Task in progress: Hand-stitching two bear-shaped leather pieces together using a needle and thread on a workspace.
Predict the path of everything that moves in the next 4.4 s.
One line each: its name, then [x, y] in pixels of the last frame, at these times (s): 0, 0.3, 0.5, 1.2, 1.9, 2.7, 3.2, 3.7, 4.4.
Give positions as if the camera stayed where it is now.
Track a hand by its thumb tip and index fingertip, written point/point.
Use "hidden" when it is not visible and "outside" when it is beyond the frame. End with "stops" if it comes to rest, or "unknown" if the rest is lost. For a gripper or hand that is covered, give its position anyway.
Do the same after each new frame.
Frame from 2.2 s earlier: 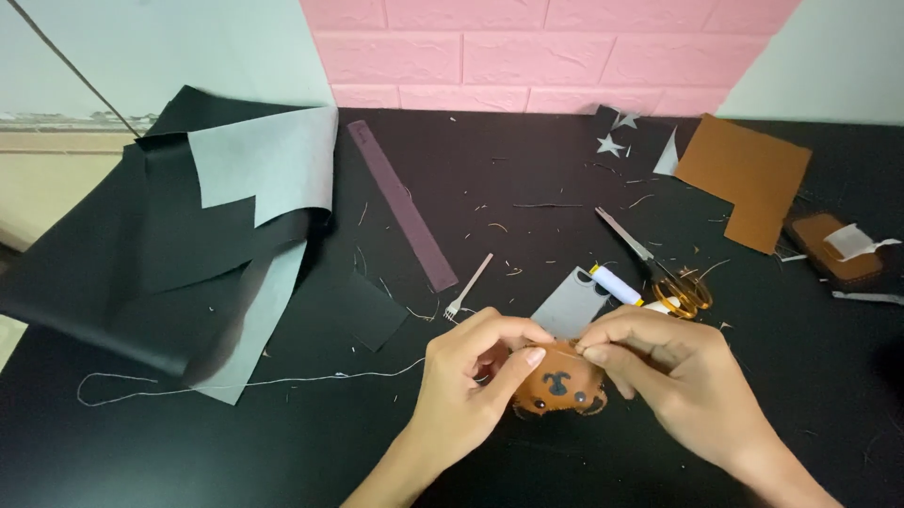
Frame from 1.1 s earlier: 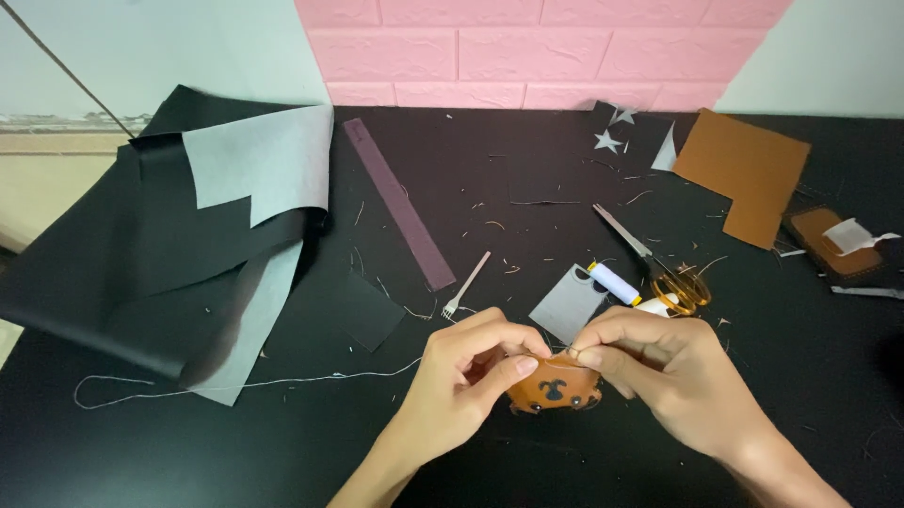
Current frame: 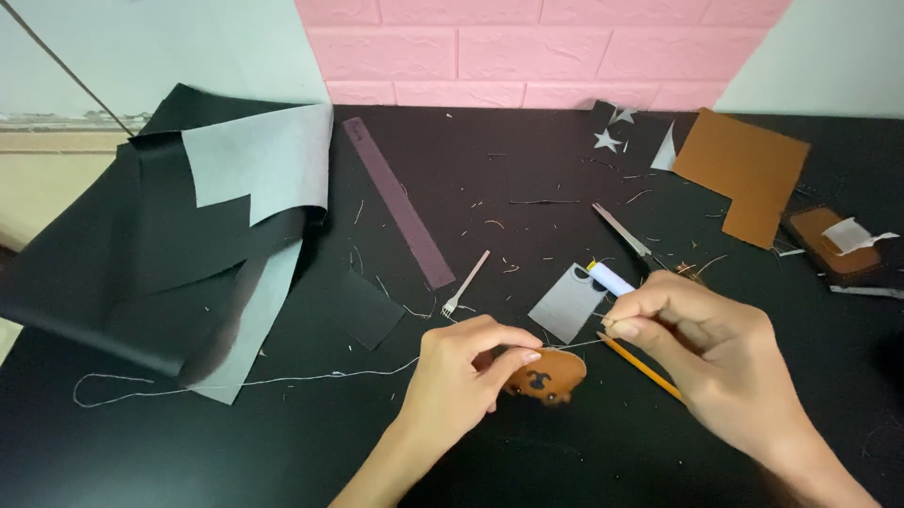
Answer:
brown leather bear piece: [545, 375] [553, 363] [538, 334] [532, 323] [534, 325] [534, 328] [547, 366] [550, 395] [546, 403]
sewing needle with thread: [603, 317] [605, 312] [575, 343] [568, 358] [565, 358] [564, 361] [557, 372] [557, 358] [577, 290]
left hand: [531, 355]/[538, 343] [533, 359]/[537, 352] [531, 357]/[534, 352] [537, 362]/[533, 357] [539, 364]/[534, 359] [535, 365]/[534, 362] [532, 364]/[536, 367] [536, 363]/[539, 365] [531, 355]/[535, 353]
right hand: [623, 321]/[606, 330] [629, 316]/[610, 320] [610, 340]/[587, 338] [629, 352]/[584, 356] [631, 351]/[578, 361] [628, 357]/[579, 360] [609, 355]/[575, 370] [587, 353]/[563, 355] [600, 302]/[585, 280]

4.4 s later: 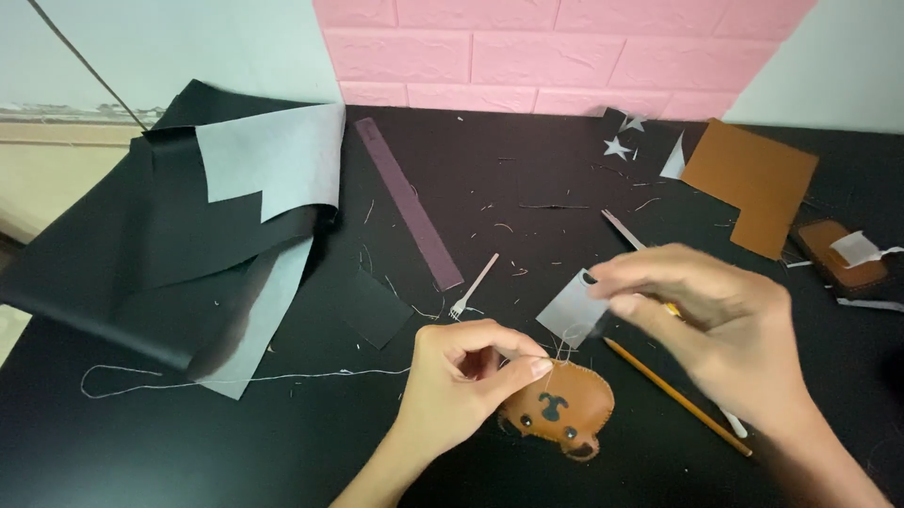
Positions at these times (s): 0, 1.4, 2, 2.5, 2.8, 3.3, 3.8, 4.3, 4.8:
brown leather bear piece: [558, 405] [538, 364] [543, 359] [549, 363] [543, 340] [543, 329] [543, 331] [541, 347] [561, 383]
sewing needle with thread: [592, 294] [538, 449] [550, 414] [558, 430] [604, 332] [571, 360] [570, 365] [562, 368] [568, 350]
left hand: [543, 357]/[547, 355] [520, 323]/[525, 336] [518, 327]/[525, 327] [524, 329]/[530, 337] [522, 337]/[526, 327] [542, 355]/[541, 359] [546, 361]/[544, 363] [547, 362]/[546, 363] [544, 354]/[547, 363]
right hand: [614, 306]/[600, 284] [539, 469]/[524, 452] [544, 507]/outside [594, 488]/[569, 507] [650, 343]/[630, 341] [606, 354]/[585, 357] [602, 354]/[584, 364] [613, 351]/[581, 371] [582, 357]/[567, 335]

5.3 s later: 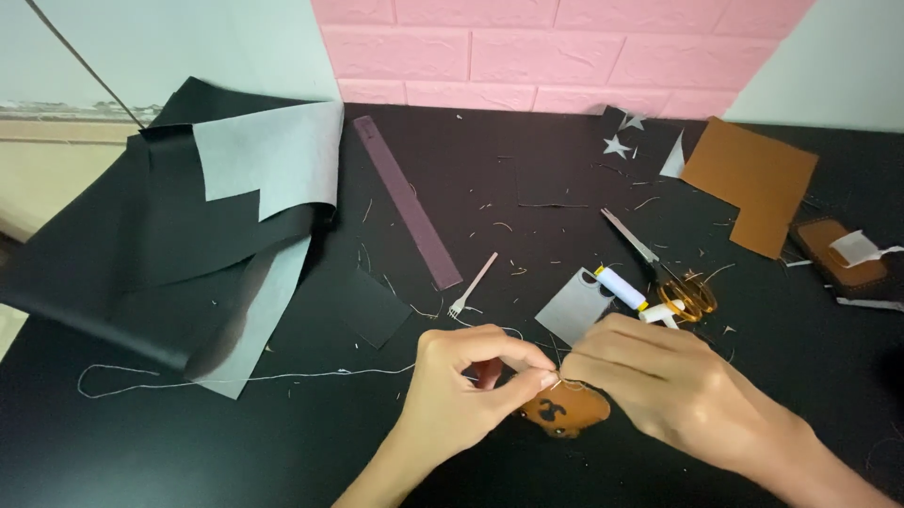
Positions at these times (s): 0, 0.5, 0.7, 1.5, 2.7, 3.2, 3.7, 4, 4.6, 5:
brown leather bear piece: [564, 406] [563, 419] [558, 405] [546, 374] [553, 367] [560, 365] [555, 388] [555, 412] stops
sewing needle with thread: [557, 361] [559, 372] [570, 343] [551, 473] [601, 400] [598, 334] [565, 365] stops
left hand: [551, 370]/[554, 370] [553, 370]/[552, 372] [548, 361]/[547, 360] [536, 343]/[536, 345] [525, 337]/[537, 320] [531, 348]/[542, 347] [558, 367]/[563, 355] [554, 378]/[556, 371] [554, 377]/[551, 368] [552, 379]/[553, 365]
right hand: [584, 369]/[569, 379] [582, 365]/[568, 376] [585, 367]/[575, 345] [546, 413]/[544, 416] [633, 431]/[619, 441] [629, 350]/[615, 353] [578, 372]/[566, 379] [583, 381]/[568, 393] [587, 370]/[568, 384] [588, 371]/[569, 384]

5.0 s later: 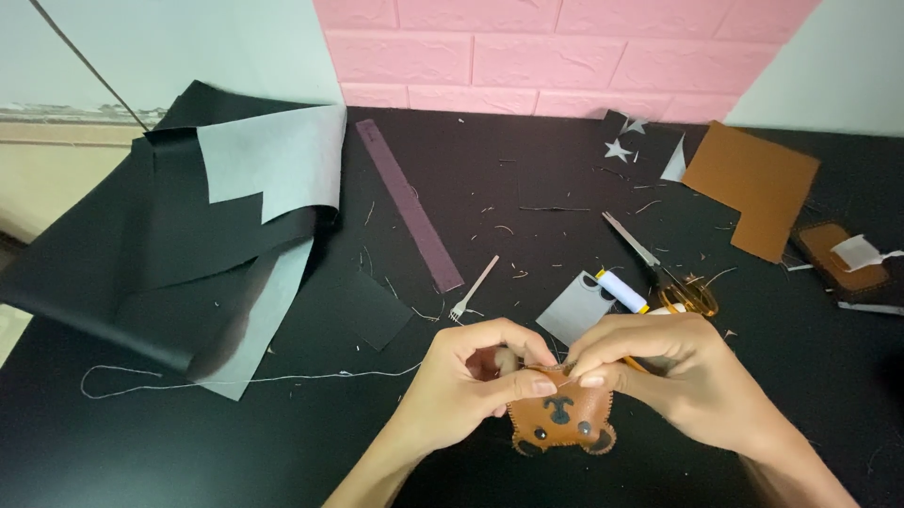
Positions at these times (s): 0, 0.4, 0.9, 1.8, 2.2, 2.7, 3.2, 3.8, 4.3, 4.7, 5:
brown leather bear piece: [561, 409] [561, 409] [560, 411] [537, 335] [531, 327] [531, 333] [562, 380] [558, 428] [552, 422] [552, 413] [552, 402]
sewing needle with thread: [564, 370] [565, 370] [563, 372] [560, 352] [560, 354] [558, 354] [565, 374] [558, 384] [557, 373] [549, 361] [544, 348]
left hand: [553, 379]/[554, 365] [553, 377]/[553, 364] [553, 376]/[557, 369] [530, 350]/[534, 354] [533, 355]/[530, 363] [535, 360]/[531, 361] [542, 368]/[544, 373] [549, 379]/[552, 391] [543, 372]/[545, 374] [536, 363]/[540, 360] [534, 355]/[538, 354]
right hand: [589, 371]/[570, 384] [589, 372]/[569, 386] [582, 373]/[566, 383] [593, 356]/[577, 348] [597, 357]/[578, 349] [625, 343]/[575, 354] [628, 345]/[582, 371] [593, 377]/[563, 385] [578, 356]/[560, 368] [561, 356]/[557, 365] [562, 345]/[553, 346]

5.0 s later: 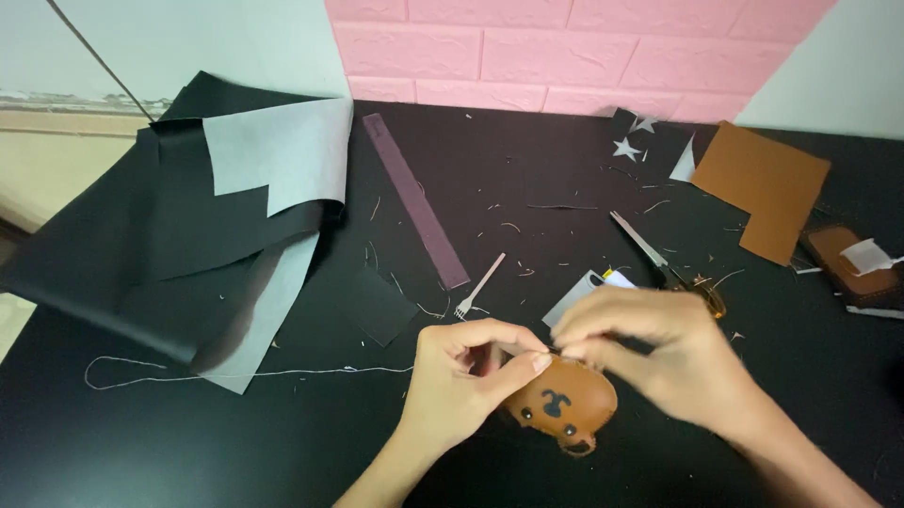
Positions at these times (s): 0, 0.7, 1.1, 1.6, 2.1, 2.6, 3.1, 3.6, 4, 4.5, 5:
brown leather bear piece: [561, 402] [544, 407] [556, 395] [560, 365] [570, 371] [553, 341] [540, 325] [540, 324] [543, 324] [538, 331] [556, 358]
sewing needle with thread: [554, 349] [553, 375] [547, 353] [574, 494] [586, 415] [590, 343] [579, 355] [577, 356] [578, 357] [572, 356] [561, 362]
left hand: [543, 355]/[546, 354] [547, 354]/[547, 354] [540, 348]/[546, 342] [533, 333]/[539, 341] [544, 343]/[548, 343] [545, 350]/[548, 345] [547, 356]/[548, 358] stops
right hand: [572, 346]/[563, 346] [544, 385]/[548, 380] [552, 359]/[546, 347] [578, 471]/[557, 479] [623, 474]/[607, 476] [627, 351]/[612, 343] [618, 350]/[593, 360] [622, 349]/[597, 357] [623, 347]/[596, 359] [625, 353]/[589, 353] [590, 351]/[564, 366]

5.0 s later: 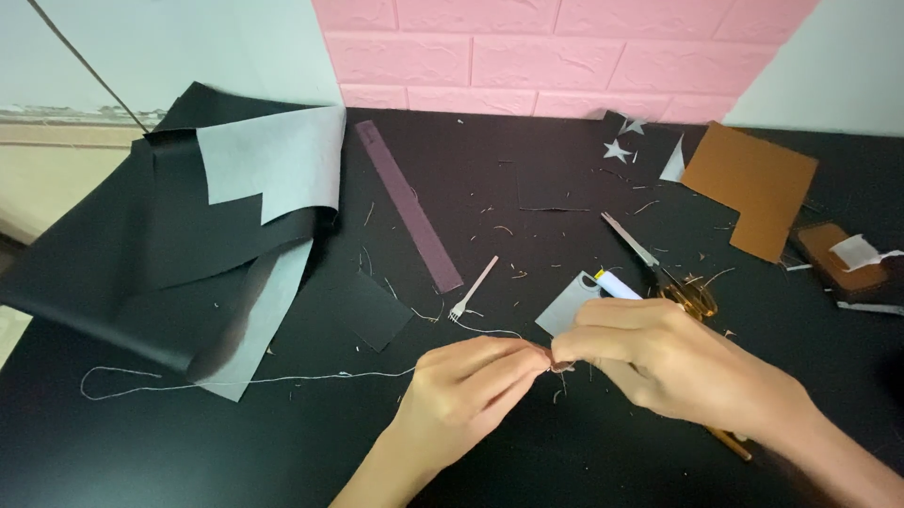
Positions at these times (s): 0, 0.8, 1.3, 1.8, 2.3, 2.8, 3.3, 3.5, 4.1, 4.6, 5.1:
brown leather bear piece: [548, 360] [554, 408] [549, 385] [525, 397] [531, 392] [524, 387] [527, 350] [538, 347] [519, 319] stops
sewing needle with thread: [554, 364] [552, 365] [596, 281] [528, 362] [520, 363] [532, 399] [559, 373] [575, 390] [595, 345] [561, 347] [555, 353]
left hand: [539, 360]/[541, 364] [543, 365]/[541, 361] [529, 346]/[523, 330] [528, 352]/[481, 334] [525, 348]/[470, 338] [522, 337]/[461, 343] [508, 324]/[456, 342] [519, 335]/[480, 351] [525, 348]/[526, 342] [523, 344]/[526, 353] [519, 354]/[528, 356]
right hand: [583, 353]/[556, 367] [560, 354]/[553, 370] [596, 303]/[594, 288] [556, 373]/[536, 379] [538, 369]/[521, 366] [534, 374]/[518, 378] [580, 406]/[570, 424] [610, 409]/[597, 424] [648, 339]/[633, 326] [603, 349]/[573, 339] [609, 348]/[572, 348]

